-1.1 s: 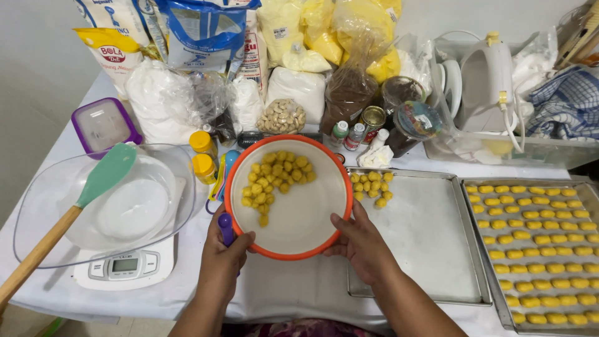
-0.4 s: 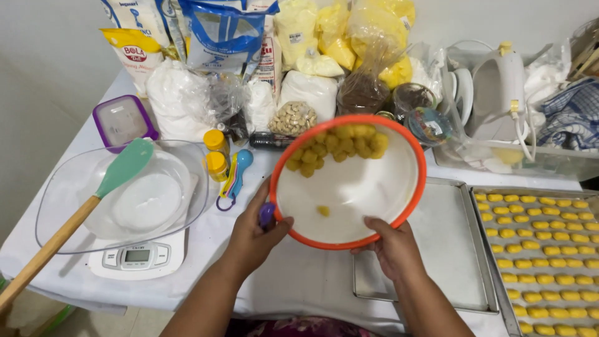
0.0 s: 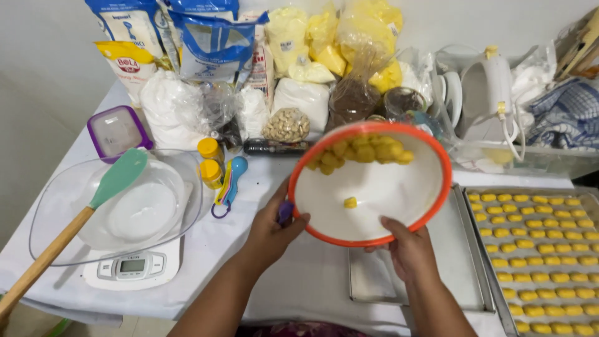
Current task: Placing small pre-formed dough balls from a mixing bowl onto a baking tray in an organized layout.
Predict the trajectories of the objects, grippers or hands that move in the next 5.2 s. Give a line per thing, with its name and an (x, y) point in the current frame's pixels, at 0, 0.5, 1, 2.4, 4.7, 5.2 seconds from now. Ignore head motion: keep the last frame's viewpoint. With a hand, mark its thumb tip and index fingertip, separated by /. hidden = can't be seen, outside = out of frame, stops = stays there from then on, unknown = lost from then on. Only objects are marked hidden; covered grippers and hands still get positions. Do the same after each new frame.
white mixing bowl with orange rim: (370, 184) (396, 179) (440, 216) (449, 259) hidden (104, 187)
purple measuring spoon: (285, 213) (316, 205) (322, 209) (356, 207) hidden (339, 234)
pile of yellow dough balls: (360, 152) (376, 207) (425, 244) hidden (385, 254) (385, 254)
left hand: (306, 215)/(299, 174) (336, 211)/(320, 169) (328, 218)/(332, 191) (369, 225)/(370, 195) unknown
right hand: (381, 220)/(382, 204) (410, 224)/(409, 209) (481, 245)/(518, 216) (480, 226)/(497, 210) (417, 241)/(412, 225) (419, 298)/(423, 297)

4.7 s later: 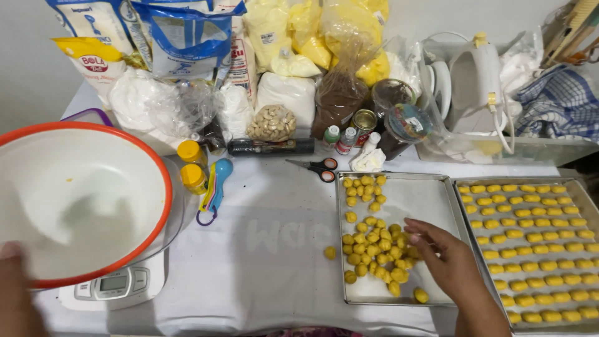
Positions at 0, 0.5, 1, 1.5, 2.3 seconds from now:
purple measuring spoon: hidden (335, 236) (338, 240) (341, 224) (339, 210)
pile of yellow dough balls: (377, 253) (377, 253) (377, 253) (377, 253) (392, 252)
round yellow dough ball: (330, 253) (331, 251) (348, 251) hidden hidden
right hand: (414, 239)/(408, 223) (417, 296)/(421, 295) (425, 281)/(422, 278) (466, 268)/(464, 263) (474, 267)/(473, 258)

